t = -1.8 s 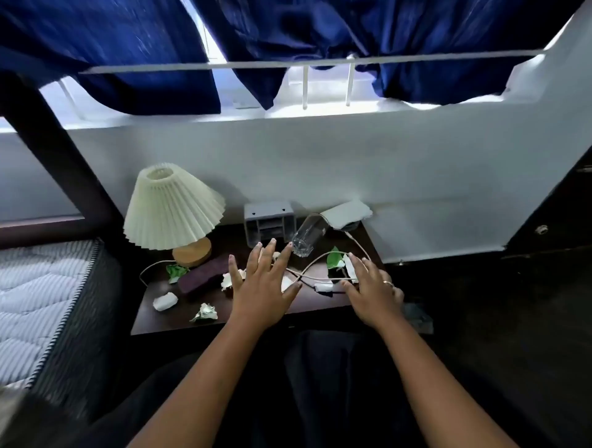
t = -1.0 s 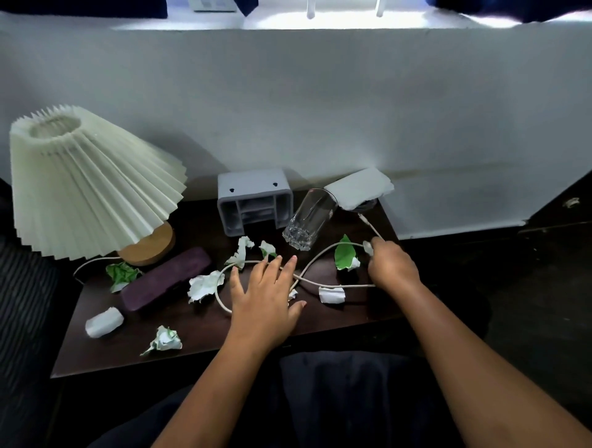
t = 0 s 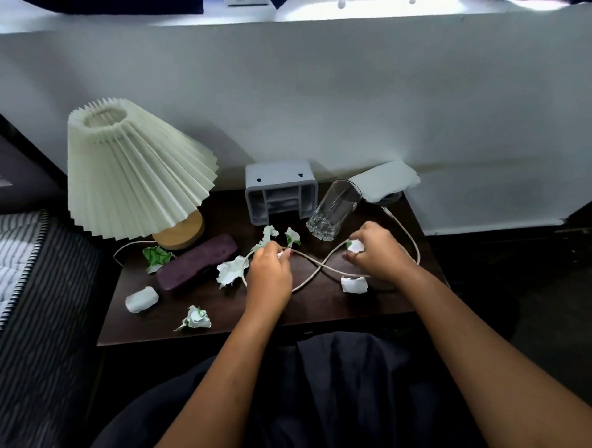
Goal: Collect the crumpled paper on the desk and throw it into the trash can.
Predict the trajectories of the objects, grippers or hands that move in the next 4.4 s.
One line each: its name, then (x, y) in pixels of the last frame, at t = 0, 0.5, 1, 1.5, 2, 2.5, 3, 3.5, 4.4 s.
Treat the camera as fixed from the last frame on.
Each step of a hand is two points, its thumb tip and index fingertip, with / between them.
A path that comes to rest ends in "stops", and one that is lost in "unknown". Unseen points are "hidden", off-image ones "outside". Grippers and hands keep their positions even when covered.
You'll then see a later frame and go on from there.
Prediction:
folded white paper scrap: (354, 285) (339, 283) (305, 251) (292, 249) (287, 246) hidden hidden hidden hidden
white paper wad: (142, 299) (142, 299) (142, 299) (151, 299) (154, 291) hidden hidden hidden hidden
crumpled green paper: (157, 257) (157, 257) (157, 257) (157, 257) (157, 257) (157, 257) (159, 261) (175, 268) (211, 285)
twisted white-green paper: (267, 236) (267, 236) (267, 236) (267, 236) (267, 236) (262, 243) (234, 245) hidden hidden
large crumpled white-green paper: (232, 270) (232, 270) (232, 270) (232, 270) (232, 270) (232, 270) (232, 270) (233, 275) (275, 228)
left hand: (286, 249)/(283, 257) (212, 305)/(209, 293) (185, 285)/(187, 282) (156, 305)/(131, 299) (164, 293)/(144, 287) (139, 271)/(135, 271) (149, 268)/(151, 251) (138, 256)/(133, 261) (209, 253)/(208, 259)
right hand: (343, 251)/(346, 239) (344, 289)/(339, 272) (302, 248)/(305, 243) (302, 246)/(287, 224) (289, 236)/(293, 236) (283, 239)/(270, 234) (233, 239)/(237, 236) (222, 272)/(225, 262) (278, 195)/(275, 215)

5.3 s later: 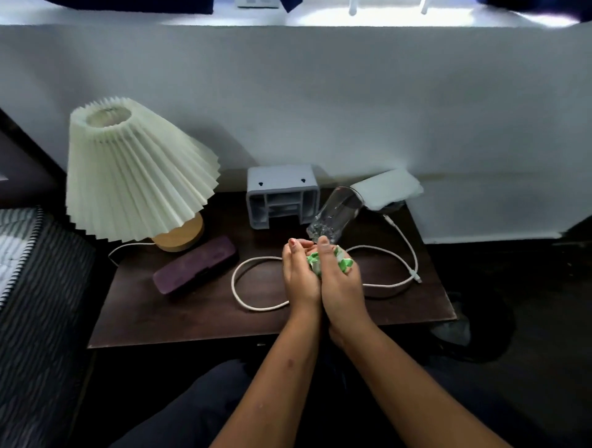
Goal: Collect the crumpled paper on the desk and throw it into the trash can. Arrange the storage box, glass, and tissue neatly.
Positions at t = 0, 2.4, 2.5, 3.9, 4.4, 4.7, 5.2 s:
gray storage box: (282, 195) (282, 195) (282, 195) (282, 185) (275, 178) (276, 185) (281, 192)
left hand: (292, 238)/(314, 244) (345, 236)/(343, 216) (312, 237)/(310, 217) (261, 209)/(252, 195) (252, 195)/(235, 169) (258, 209)/(243, 174) (269, 215)/(256, 180)

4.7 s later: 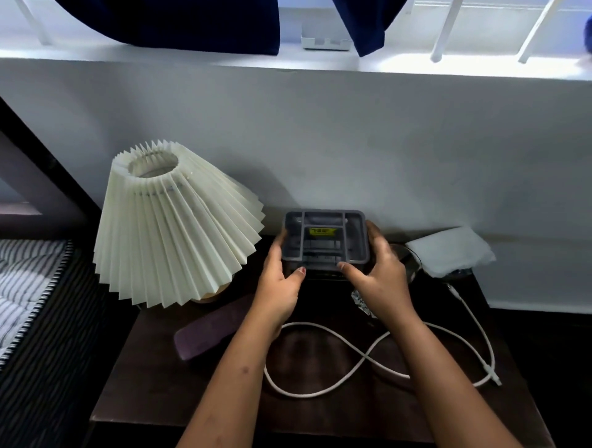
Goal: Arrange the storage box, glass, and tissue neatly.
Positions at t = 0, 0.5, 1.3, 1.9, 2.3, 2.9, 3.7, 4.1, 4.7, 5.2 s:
gray storage box: (325, 242) (329, 249) (338, 248) (341, 249) (342, 250) (353, 249) (358, 250) (356, 230) stops
clear drinking glass: (403, 263) (403, 263) (394, 287) (423, 267) (410, 271) stops
folded white tissue: (450, 250) (450, 250) (450, 250) (450, 250) (450, 250) (450, 250) (448, 226) (453, 199) (351, 261) (345, 259)
left hand: (302, 268)/(288, 226) (313, 275)/(302, 232) (321, 274)/(309, 236) (318, 273)/(313, 241) (318, 271)/(311, 244) (320, 271)/(314, 244) (320, 275)/(311, 250) (333, 262)/(320, 235) (342, 245)/(341, 246) (331, 243)/(338, 244)
right hand: (340, 263)/(364, 218) (351, 265)/(354, 244) (375, 272)/(421, 259) (393, 274)/(447, 235) (379, 288)/(434, 234) (419, 303)/(421, 273) (454, 266)/(463, 230) (485, 223)/(516, 188) (360, 237)/(387, 211) (343, 255)/(341, 236)

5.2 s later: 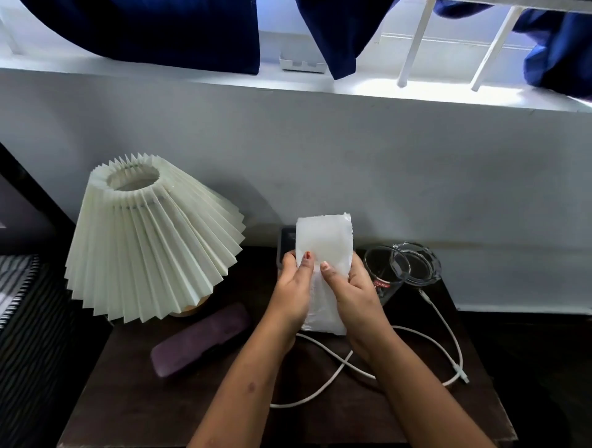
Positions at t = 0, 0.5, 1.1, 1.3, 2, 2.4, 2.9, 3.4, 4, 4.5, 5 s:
folded white tissue: (324, 268) (307, 264) (322, 237) (332, 202) (320, 195) (314, 200) (317, 209) (314, 209) (315, 217) stops
purple glasses case: (200, 340) (200, 340) (200, 340) (200, 340) (200, 340) (200, 340) (200, 340) (200, 340) (200, 340) (200, 340) (181, 362)
left hand: (310, 253)/(317, 254) (292, 257)/(280, 248) (304, 257)/(310, 217) (313, 231)/(313, 182) (294, 226)/(311, 200) (297, 226)/(308, 217) (294, 231)/(307, 225) (296, 237)/(308, 232) (298, 237)/(308, 230) (290, 270)/(289, 245) (187, 386)/(171, 337)
right hand: (322, 265)/(320, 246) (310, 279)/(324, 248) (336, 259)/(324, 222) (347, 230)/(326, 224) (337, 225)/(315, 215) (331, 228)/(318, 225) (343, 239)/(318, 234) (349, 232)/(318, 227) (345, 234)/(316, 223) (322, 246)/(300, 228) (227, 371)/(225, 337)

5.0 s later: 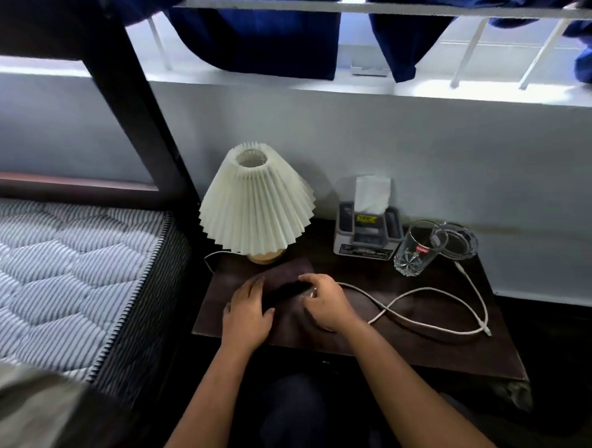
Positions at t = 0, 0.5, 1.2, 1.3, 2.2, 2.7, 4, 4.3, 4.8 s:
gray storage box: (367, 232) (367, 232) (367, 232) (367, 232) (367, 232) (367, 232) (352, 224) (352, 224) (347, 223)
purple glasses case: (282, 280) (284, 271) (305, 243) (309, 237) (312, 232) (311, 231) (301, 239) stops
left hand: (273, 306)/(261, 274) (286, 287)/(269, 283) (292, 253)/(290, 258) (296, 252)/(293, 254) (301, 258)/(305, 231) (307, 253)/(308, 224) (338, 247)/(325, 216) (338, 232)/(328, 220) (333, 228)/(327, 218)
right hand: (302, 299)/(298, 278) (296, 293)/(305, 273) (309, 259)/(314, 239) (312, 260)/(315, 240) (308, 269)/(307, 239) (320, 252)/(312, 232) (366, 245)/(388, 213) (362, 253)/(374, 230) (357, 254)/(364, 228)

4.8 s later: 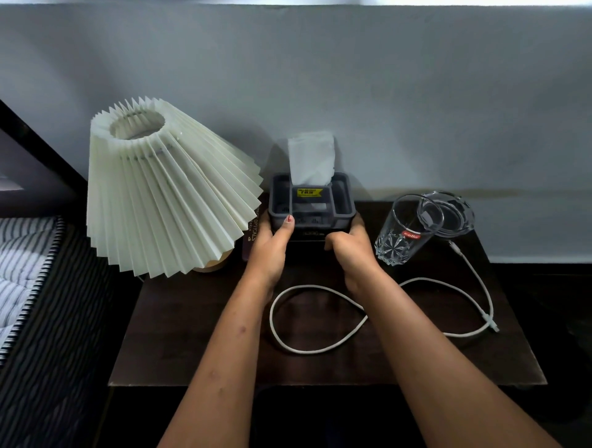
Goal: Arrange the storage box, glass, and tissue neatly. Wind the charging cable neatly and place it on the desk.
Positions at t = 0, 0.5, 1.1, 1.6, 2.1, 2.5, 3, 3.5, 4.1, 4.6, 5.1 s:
clear drinking glass: (407, 229) (407, 229) (409, 226) (406, 225) (469, 182) (461, 194) stops
white charging cable: (368, 317) (368, 317) (368, 317) (368, 317) (368, 317) (368, 317) (368, 317) (382, 320) (434, 355) (376, 373) (351, 344)
left hand: (292, 216)/(284, 203) (305, 213)/(276, 191) (400, 234)/(390, 216) (411, 235)/(389, 217) (461, 198)/(447, 176) (478, 197)/(447, 186) (457, 214)/(442, 210) (404, 270)/(409, 265) (425, 322)/(443, 302) (335, 313)/(323, 258) (305, 262)/(318, 295)
right hand: (328, 247)/(334, 210) (344, 211)/(371, 161) (393, 248)/(411, 219) (388, 246)/(410, 219) (448, 200)/(475, 176) (440, 210)/(462, 191) (459, 226)/(497, 198) (482, 317)/(473, 305) (464, 308)/(476, 304) (339, 297)/(328, 258) (330, 259)/(332, 260)

